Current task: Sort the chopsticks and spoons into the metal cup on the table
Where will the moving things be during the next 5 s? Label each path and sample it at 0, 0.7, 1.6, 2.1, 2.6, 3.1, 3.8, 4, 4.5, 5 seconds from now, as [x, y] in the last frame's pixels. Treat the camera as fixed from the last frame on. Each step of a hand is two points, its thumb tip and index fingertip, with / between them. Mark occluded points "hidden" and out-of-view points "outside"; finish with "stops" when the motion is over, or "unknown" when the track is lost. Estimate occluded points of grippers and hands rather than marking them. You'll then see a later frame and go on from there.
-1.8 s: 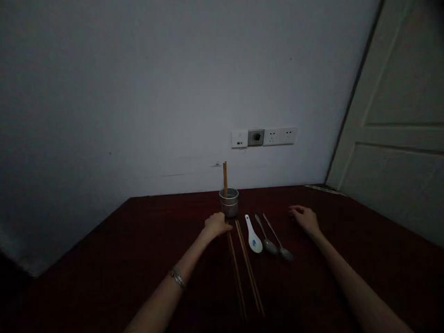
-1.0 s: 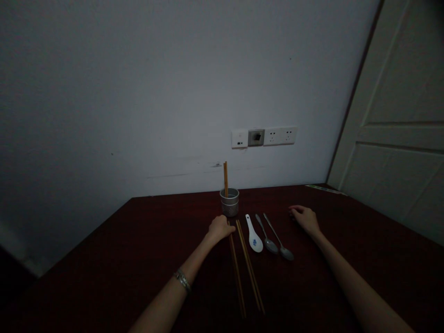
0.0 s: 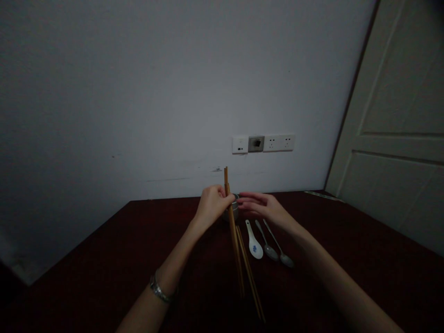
pair of reddish-brown wooden chopsticks: [234, 240] [233, 237] [233, 229] [228, 226] [228, 224] [229, 224] [229, 224] [229, 224] [222, 218] [221, 215]
left hand: [230, 196]/[226, 201] [228, 195]/[224, 201] [235, 193]/[237, 196] [233, 195]/[236, 196] [234, 197]/[238, 199] [233, 198]/[239, 199] [234, 198]/[239, 200] [235, 199]/[240, 200] [225, 191]/[229, 191] [221, 186]/[223, 186]
right hand: [243, 204]/[240, 194] [225, 219]/[225, 221] [231, 217]/[225, 216] [241, 187]/[236, 179] [233, 188]/[227, 184] [232, 189]/[226, 186] [232, 190]/[226, 187] [232, 191]/[227, 188] [230, 197]/[224, 192] [219, 206]/[218, 209]

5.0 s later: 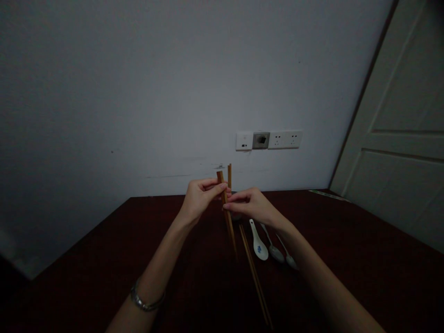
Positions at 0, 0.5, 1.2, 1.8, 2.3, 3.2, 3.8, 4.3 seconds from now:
pair of reddish-brown wooden chopsticks: [228, 216] [227, 217] [238, 186] [235, 178] [231, 188] [231, 188] [231, 189] [234, 188]
left hand: [227, 185]/[229, 185] [229, 186]/[230, 187] [202, 184]/[204, 184] [198, 206]/[201, 207] stops
right hand: [225, 206]/[223, 208] [224, 208]/[225, 210] [238, 176]/[238, 178] [237, 166]/[238, 168] [233, 180]/[234, 182] [232, 184]/[232, 183] [233, 189]/[232, 184] [268, 201]/[266, 199]

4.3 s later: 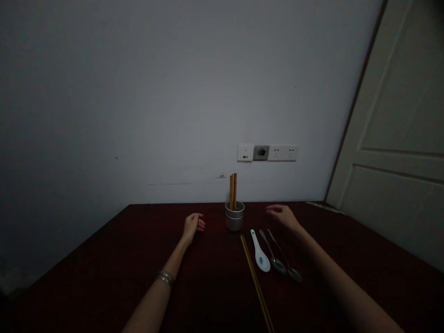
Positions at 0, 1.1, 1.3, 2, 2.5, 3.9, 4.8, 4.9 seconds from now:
pair of light bamboo chopsticks: [256, 282] [256, 282] [256, 282] [256, 282] [256, 282] [250, 261] [247, 247] [247, 243]
left hand: [200, 214]/[202, 216] [202, 220]/[205, 220] [209, 222]/[210, 227] [246, 238]/[240, 241] [248, 242]/[242, 241] [245, 208]/[241, 214] [242, 205]/[235, 208] [246, 204]/[237, 205]
right hand: [269, 212]/[267, 209] [293, 228]/[289, 226] [292, 227]/[288, 226] [292, 229]/[287, 229] [292, 229]/[287, 229] [277, 209]/[273, 208] [238, 233]/[235, 235] [240, 231]/[236, 232]

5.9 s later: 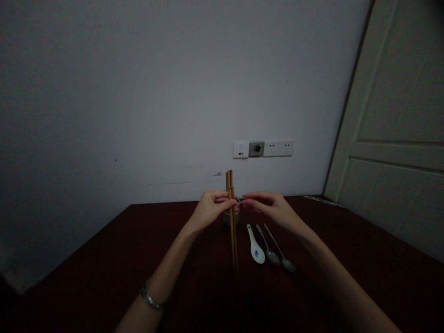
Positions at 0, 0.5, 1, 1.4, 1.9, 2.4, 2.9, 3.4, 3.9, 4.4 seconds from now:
pair of light bamboo chopsticks: [233, 228] [236, 234] [237, 236] [235, 234] [227, 223] [227, 226] [224, 230] [224, 232] [241, 204] [239, 176]
left hand: [238, 202]/[241, 201] [243, 208]/[245, 209] [243, 211]/[247, 209] [240, 208]/[244, 207] [228, 196]/[229, 194] [227, 196]/[228, 196] [227, 198]/[229, 198] [226, 202]/[227, 194] [208, 209]/[209, 211] [207, 216]/[208, 218]
right hand: [247, 203]/[240, 198] [243, 197]/[236, 191] [242, 199]/[235, 197] [241, 198]/[235, 192] [227, 216]/[222, 217] [225, 220]/[223, 219] [223, 221]/[222, 221] [222, 221]/[223, 222] [242, 195]/[243, 196] [240, 166]/[243, 168]

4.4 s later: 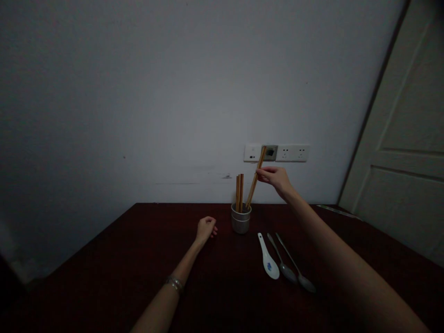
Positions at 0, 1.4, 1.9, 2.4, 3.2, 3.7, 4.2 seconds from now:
pair of light bamboo chopsticks: [255, 181] [246, 201] stops
right hand: [256, 170]/[258, 172] [245, 194]/[246, 196] [244, 194]/[245, 196] stops

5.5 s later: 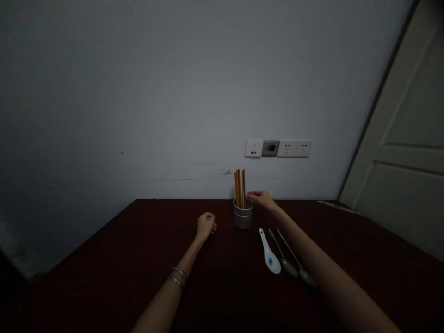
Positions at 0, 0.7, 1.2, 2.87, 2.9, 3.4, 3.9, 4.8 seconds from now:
white ceramic spoon with blue motif: [269, 254] [269, 254] [269, 254] [269, 252] [270, 253] [271, 254] [272, 235] [252, 208]
left hand: [214, 217]/[216, 218] [214, 218]/[216, 218] [215, 217]/[217, 217] [264, 241]/[272, 241] [264, 241]/[272, 241] [266, 244]/[265, 246] [267, 233]/[266, 235] [252, 219]/[251, 216]
right hand: [246, 196]/[246, 196] [290, 223]/[287, 222] [291, 224]/[286, 223] [291, 224]/[285, 223] [290, 224]/[286, 223] [291, 224]/[286, 223] [290, 224]/[285, 223] [282, 206]/[276, 208]

